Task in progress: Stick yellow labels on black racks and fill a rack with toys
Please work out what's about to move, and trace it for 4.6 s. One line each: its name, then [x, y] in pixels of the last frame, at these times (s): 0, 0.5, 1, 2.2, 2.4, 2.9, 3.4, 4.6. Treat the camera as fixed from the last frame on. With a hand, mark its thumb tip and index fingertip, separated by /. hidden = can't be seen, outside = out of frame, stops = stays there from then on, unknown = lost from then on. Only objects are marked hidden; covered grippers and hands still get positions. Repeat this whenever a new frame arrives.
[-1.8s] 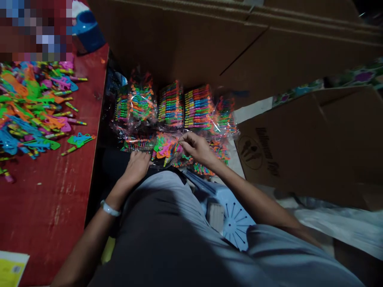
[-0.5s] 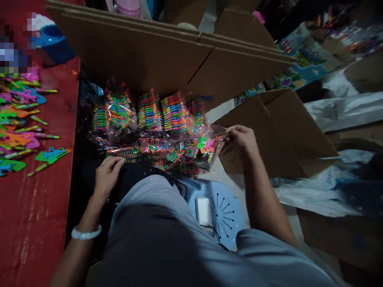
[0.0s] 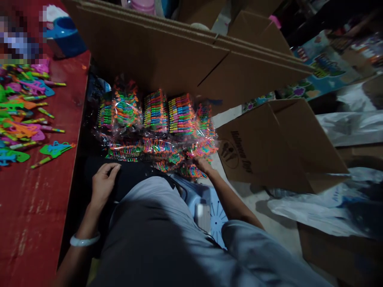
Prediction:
clear bag of colorful toys: [202, 148] [186, 140] hidden hidden hidden hidden hidden hidden
black plastic rack: hidden hidden outside [17, 239] [38, 236] [57, 226] [62, 221] [64, 214]
green plastic toy: [53, 151] [53, 151] [53, 151] [53, 151] [54, 159] [36, 197] outside [4, 244]
left hand: [118, 166]/[119, 166] [104, 178]/[109, 178] [31, 240]/[42, 229] outside [1, 260]/[6, 258] [36, 250]/[29, 252] [25, 248]/[2, 253] [22, 244]/[25, 245]

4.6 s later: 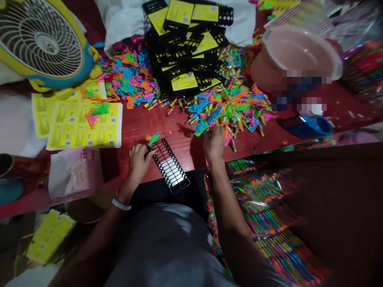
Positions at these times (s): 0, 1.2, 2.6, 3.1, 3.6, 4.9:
black plastic rack: [170, 165] [168, 166] [178, 168] [179, 165] [182, 162] [185, 149]
green plastic toy: [153, 140] [154, 140] [163, 146] hidden hidden hidden
blue plastic toy: hidden [163, 143] [178, 144] [160, 148] [160, 148] [163, 144]
left hand: [152, 149]/[150, 149] [152, 148]/[150, 148] [164, 136]/[167, 135] [165, 133]/[167, 126] [165, 130]/[168, 133] [159, 133]/[160, 131]
right hand: [202, 132]/[203, 131] [164, 142]/[162, 138] [158, 153]/[162, 152] [154, 157]/[152, 156] [152, 155]/[153, 153] [156, 152]/[154, 150]

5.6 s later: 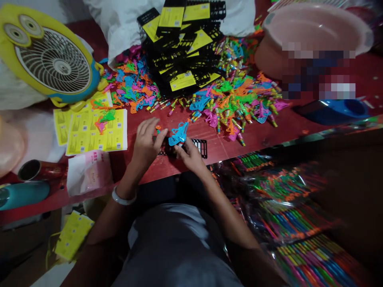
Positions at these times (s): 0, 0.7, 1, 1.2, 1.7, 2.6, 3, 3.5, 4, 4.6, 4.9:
blue plastic toy: [178, 136] [180, 129] [184, 141] [177, 146] [173, 146] [160, 140] [159, 137] [162, 138] stops
orange plastic toy: hidden hidden hidden hidden hidden hidden hidden hidden [217, 114] [165, 133] [166, 134]
left hand: [166, 131]/[162, 122] [181, 133]/[178, 130] [159, 131]/[158, 123] [159, 136]/[157, 125] [163, 137]/[165, 126] [161, 131]/[160, 118] [171, 141]/[160, 118] [161, 143]/[160, 120] stops
right hand: [174, 146]/[175, 145] [180, 145]/[180, 143] [179, 151]/[178, 150] [170, 155]/[170, 156] [163, 153]/[162, 156] [162, 155]/[157, 152] [159, 153]/[155, 151] [224, 120]/[221, 120] [203, 117]/[201, 117] [163, 137]/[161, 133] [166, 137]/[163, 132]

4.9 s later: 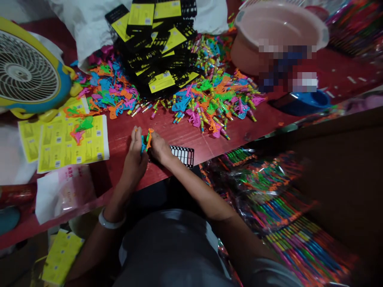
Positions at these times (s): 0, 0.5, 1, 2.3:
blue plastic toy: [144, 144] [139, 137] hidden hidden
orange plastic toy: [149, 139] [143, 136] [137, 136] [137, 134]
blue plastic toy: [181, 103] [181, 103] [179, 108] [143, 149]
left hand: [146, 151]/[140, 127] [145, 151]/[152, 133] [145, 151]/[143, 131] [157, 162]/[146, 132]
right hand: [149, 142]/[146, 137] [145, 145]/[141, 141] [180, 116]/[181, 117] [145, 161]/[143, 160]

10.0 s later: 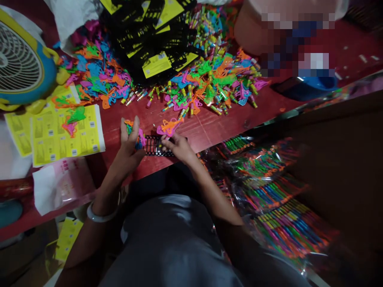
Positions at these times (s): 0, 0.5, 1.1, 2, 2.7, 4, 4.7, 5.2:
orange and pink plastic toy: [168, 128] [152, 145] [141, 144] [140, 139] [141, 139] hidden hidden hidden
orange and blue plastic toy: hidden hidden hidden hidden [157, 126] [143, 141] hidden hidden
green and pink plastic toy: hidden hidden hidden hidden hidden [161, 130] [147, 142] [143, 142]
left hand: [146, 151]/[142, 117] [143, 153]/[140, 115] [147, 158]/[135, 120] [148, 148]/[144, 123] [151, 145]/[144, 121] [151, 146]/[149, 123] [151, 149]/[146, 121] [152, 152]/[147, 123]
right hand: [162, 140]/[164, 139] [149, 154]/[147, 151] [147, 155]/[145, 152] [203, 111]/[205, 109] [152, 128]/[147, 126] [154, 143]/[153, 142] [149, 155]/[145, 152] [150, 152]/[146, 152]

